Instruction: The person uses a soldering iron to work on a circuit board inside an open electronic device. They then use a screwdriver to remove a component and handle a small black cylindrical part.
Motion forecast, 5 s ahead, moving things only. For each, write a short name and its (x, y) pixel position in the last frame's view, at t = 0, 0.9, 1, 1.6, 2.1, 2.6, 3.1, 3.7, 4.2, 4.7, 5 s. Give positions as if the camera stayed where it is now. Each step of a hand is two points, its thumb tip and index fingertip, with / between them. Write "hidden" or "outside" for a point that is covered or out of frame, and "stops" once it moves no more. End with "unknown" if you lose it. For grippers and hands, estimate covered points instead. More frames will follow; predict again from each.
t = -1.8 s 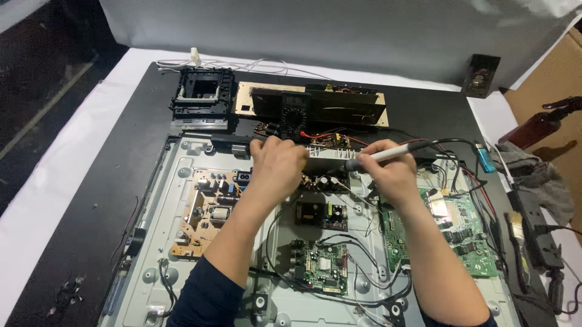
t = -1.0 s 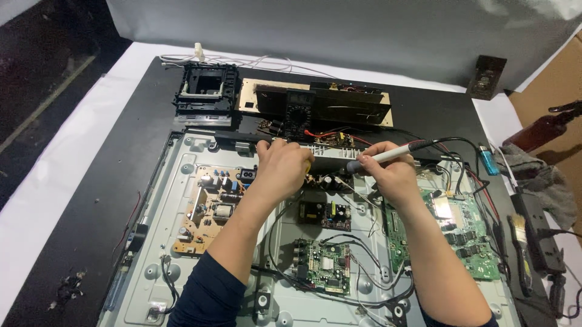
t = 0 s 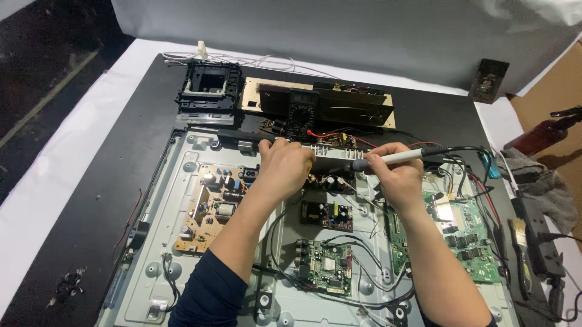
white and gray soldering iron: (396, 158) (436, 161) (434, 166) (371, 180) (367, 181) (375, 179) (370, 180) (366, 187) (373, 189) (367, 192) (366, 192)
small yellow solder spool: (309, 166) (307, 176) (312, 177) hidden hidden (291, 199) (290, 200) (288, 197) (281, 193) (288, 201) (288, 201)
left hand: (306, 164)/(309, 165) (308, 166)/(316, 177) (311, 164)/(320, 175) (300, 190)/(303, 188) (298, 189)/(301, 188) (291, 198)/(294, 200) (290, 199)/(295, 198) (290, 199)/(293, 199) (284, 195)/(290, 195) (289, 205)/(296, 203) (289, 203)/(295, 201)
right hand: (366, 156)/(370, 155) (401, 157)/(406, 161) (398, 163)/(401, 164) (346, 186)/(346, 179) (343, 185)/(344, 179) (346, 183)/(348, 179) (346, 184)/(349, 179) (341, 193)/(343, 188) (344, 192)/(345, 189) (343, 196)/(343, 196) (343, 195)/(343, 194)

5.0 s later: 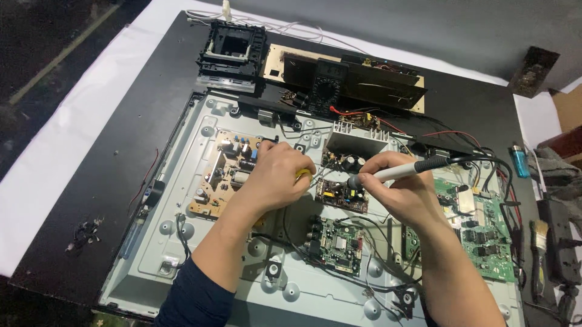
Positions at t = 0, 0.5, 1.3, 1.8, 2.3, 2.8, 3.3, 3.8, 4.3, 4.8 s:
white and gray soldering iron: (388, 174) (395, 174) (391, 177) (395, 178) (391, 178) (398, 180) (393, 180) (400, 179) (406, 179) (400, 183)
small yellow solder spool: (304, 175) (314, 183) (315, 188) (313, 188) (315, 189) (321, 195) (321, 196) (324, 197) (325, 202) (326, 203)
left hand: (305, 178)/(310, 177) (318, 184)/(321, 184) (319, 193)/(318, 191) (320, 191)/(318, 190) (320, 193)/(318, 192) (323, 197)/(320, 194) (324, 197)/(320, 194) (327, 199)/(324, 195) (330, 203)/(328, 198) (329, 205)/(328, 200)
right hand: (363, 174)/(363, 174) (367, 179)/(369, 179) (366, 182)/(367, 182) (369, 182)/(369, 184) (365, 184)/(366, 184) (373, 182)/(373, 183) (368, 187)/(370, 187) (375, 184)/(375, 184) (380, 185)/(380, 188) (372, 189)/(378, 194)

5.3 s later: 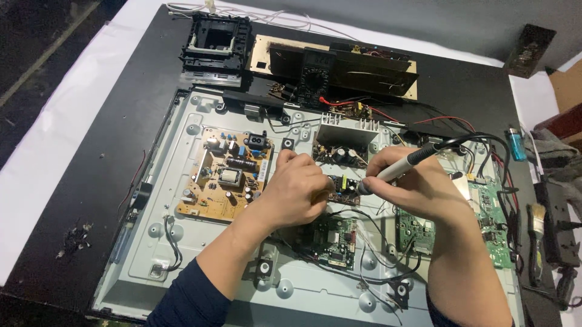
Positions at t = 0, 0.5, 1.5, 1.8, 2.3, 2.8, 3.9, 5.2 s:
white and gray soldering iron: (391, 172) (394, 172) (395, 172) (400, 172) (407, 168) (396, 169) (399, 162) (404, 184)
small yellow solder spool: (318, 197) (320, 199) (323, 200) (323, 200) (324, 199) hidden hidden (325, 212)
left hand: (324, 198)/(321, 192) (326, 200)/(326, 192) (328, 199)/(328, 193) (330, 199)/(330, 193) (330, 195)/(330, 193) (330, 194)/(334, 191) (332, 191)/(336, 188) (329, 218)/(335, 215)
right hand: (365, 176)/(369, 179) (369, 179)/(373, 182) (371, 177)/(371, 182) (374, 181)/(375, 181) (380, 176)/(379, 180) (373, 180)/(377, 177) (373, 167)/(373, 165) (371, 202)/(375, 200)

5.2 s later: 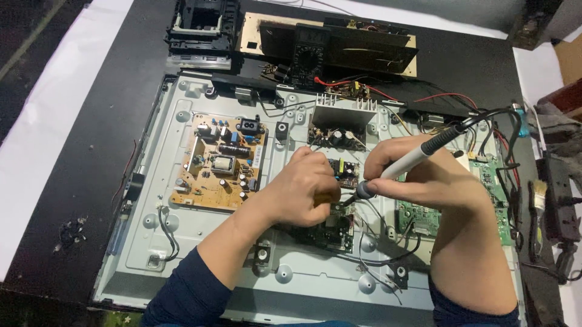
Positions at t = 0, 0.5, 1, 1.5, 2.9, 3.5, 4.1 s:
white and gray soldering iron: (401, 166) (384, 170) (386, 171) (386, 170) (380, 176) (378, 181) (374, 184)
small yellow solder spool: (321, 198) (318, 196) (317, 196) (304, 188) (305, 188) (299, 184) (303, 189)
left hand: (325, 204)/(331, 200) (321, 202)/(320, 200) (318, 201)/(318, 197) (306, 194)/(312, 192) (307, 194)/(310, 192) (300, 192)/(307, 191) (304, 196)/(310, 193)
right hand: (366, 187)/(371, 184) (356, 194)/(359, 190) (360, 193)/(362, 188) (357, 193)/(356, 185) (349, 198)/(351, 192) (347, 203)/(349, 199) (342, 206)/(344, 200)

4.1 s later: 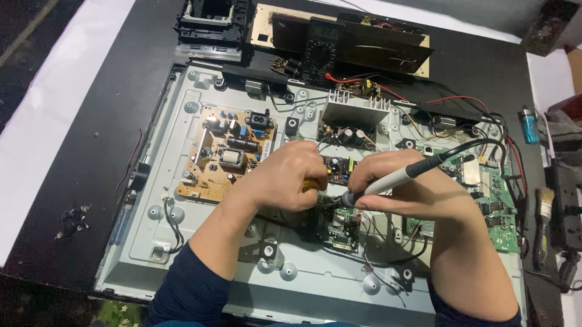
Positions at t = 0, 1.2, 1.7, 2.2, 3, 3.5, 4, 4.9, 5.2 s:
white and gray soldering iron: (385, 183) (387, 183) (384, 184) (389, 194) (387, 194) (386, 196) (384, 197) (382, 201) (381, 202)
small yellow solder spool: (310, 185) (308, 185) (311, 187) (314, 193) (313, 196) (311, 195) (310, 195) (313, 201) (314, 203)
left hand: (311, 193)/(317, 190) (309, 192)/(316, 190) (310, 194)/(318, 193) (313, 200)/(317, 199) (313, 203)/(317, 201) (312, 204)/(319, 204) (308, 202)/(320, 205) (316, 212)/(320, 209) (315, 212)/(320, 212)
right hand: (351, 205)/(353, 198) (353, 205)/(353, 202) (352, 205)/(354, 200) (360, 215)/(359, 211) (358, 217)/(359, 213) (358, 218)/(358, 214) (354, 222)/(356, 218) (347, 229)/(350, 221) (346, 229)/(349, 223)

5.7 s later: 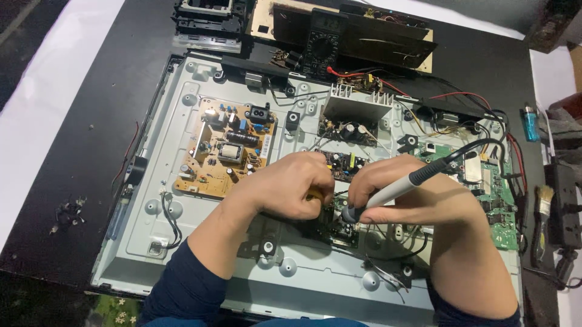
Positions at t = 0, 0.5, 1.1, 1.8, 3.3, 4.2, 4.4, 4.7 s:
white and gray soldering iron: (387, 193) (382, 192) (388, 195) (381, 197) (393, 194) (401, 183) (394, 184) (391, 184)
small yellow solder spool: (314, 193) (315, 197) (317, 203) (317, 206) (315, 194) (314, 190) stops
left hand: (311, 199)/(318, 204) (318, 209)/(323, 208) (319, 215)/(319, 212) (316, 214)/(316, 212) (313, 199)/(323, 202) stops
right hand: (362, 219)/(362, 215) (349, 222)/(351, 214) (353, 225)/(355, 217) (356, 223)/(356, 217) (370, 222)/(365, 217) (375, 209)/(370, 205) (369, 208)/(366, 205) (368, 209)/(364, 205)

